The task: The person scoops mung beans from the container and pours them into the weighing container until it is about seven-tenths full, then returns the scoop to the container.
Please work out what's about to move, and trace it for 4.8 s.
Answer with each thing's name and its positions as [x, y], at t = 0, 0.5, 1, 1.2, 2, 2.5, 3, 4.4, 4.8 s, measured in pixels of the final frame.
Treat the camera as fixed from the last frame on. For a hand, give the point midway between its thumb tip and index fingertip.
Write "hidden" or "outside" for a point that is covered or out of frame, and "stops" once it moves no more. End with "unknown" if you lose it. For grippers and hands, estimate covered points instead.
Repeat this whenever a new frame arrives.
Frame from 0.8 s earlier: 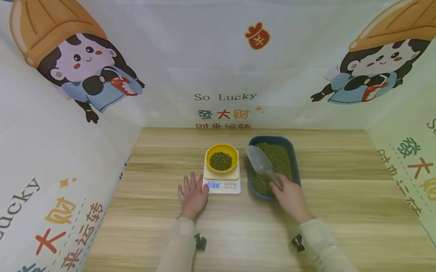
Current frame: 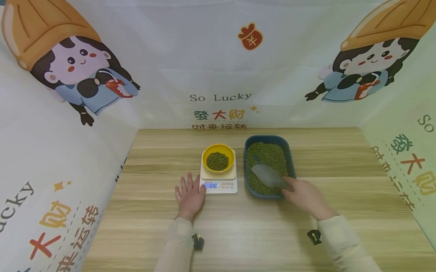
translucent plastic scoop: [268, 176] [276, 177] [273, 178] [272, 177] [264, 167] [262, 164] [261, 162] [262, 159] [262, 159]
right hand: [273, 180] [277, 178] [274, 178] [272, 177] [264, 170] [261, 165] [260, 165] [261, 167] [261, 169]

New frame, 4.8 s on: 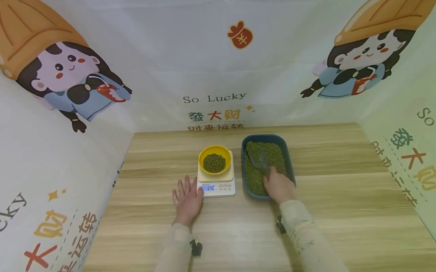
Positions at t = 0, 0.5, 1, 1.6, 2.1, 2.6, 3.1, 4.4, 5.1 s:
translucent plastic scoop: [260, 159] [259, 158] [258, 156] [258, 154] [258, 153] [258, 152] [259, 151] [261, 148] [260, 146]

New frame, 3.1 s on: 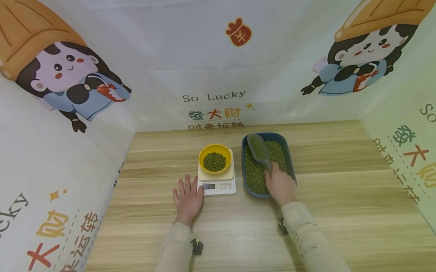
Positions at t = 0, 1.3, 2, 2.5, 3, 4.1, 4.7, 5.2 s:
translucent plastic scoop: [259, 150] [261, 146] [260, 145] [256, 150] [249, 153] [237, 157] [235, 155] [232, 154]
right hand: [260, 165] [261, 162] [260, 162] [257, 165] [252, 165] [247, 158] [241, 155] [239, 154]

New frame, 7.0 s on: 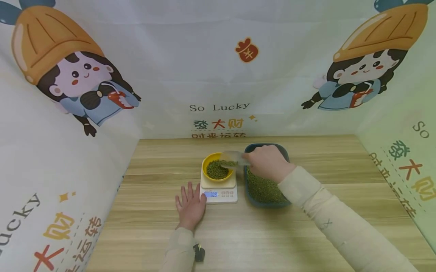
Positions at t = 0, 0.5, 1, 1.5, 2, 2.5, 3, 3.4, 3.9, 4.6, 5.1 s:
translucent plastic scoop: [234, 160] [233, 159] [238, 156] [264, 168] [274, 180] [273, 186] [264, 180] [261, 176] [260, 170] [260, 166] [260, 165]
right hand: [242, 159] [241, 160] [245, 159] [268, 168] [278, 179] [274, 185] [264, 180] [261, 177] [259, 173] [260, 173] [261, 177]

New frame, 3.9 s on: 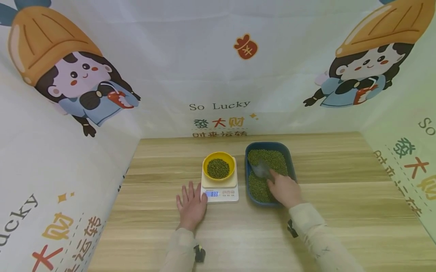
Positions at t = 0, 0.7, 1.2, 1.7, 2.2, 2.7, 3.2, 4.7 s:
translucent plastic scoop: [261, 169] [261, 165] [261, 164] [262, 164] [262, 162] [263, 160] [264, 157] [265, 155]

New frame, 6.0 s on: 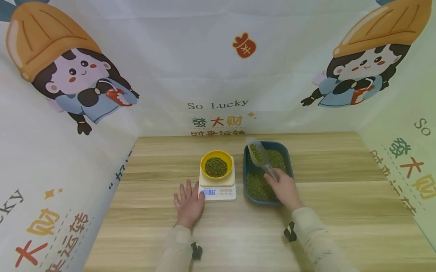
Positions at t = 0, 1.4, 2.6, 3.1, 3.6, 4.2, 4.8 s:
translucent plastic scoop: [259, 156] [240, 158] [235, 160] [234, 157] [232, 159] stops
right hand: [257, 169] [246, 162] [247, 163] [247, 161] [245, 162] [244, 161] [242, 161]

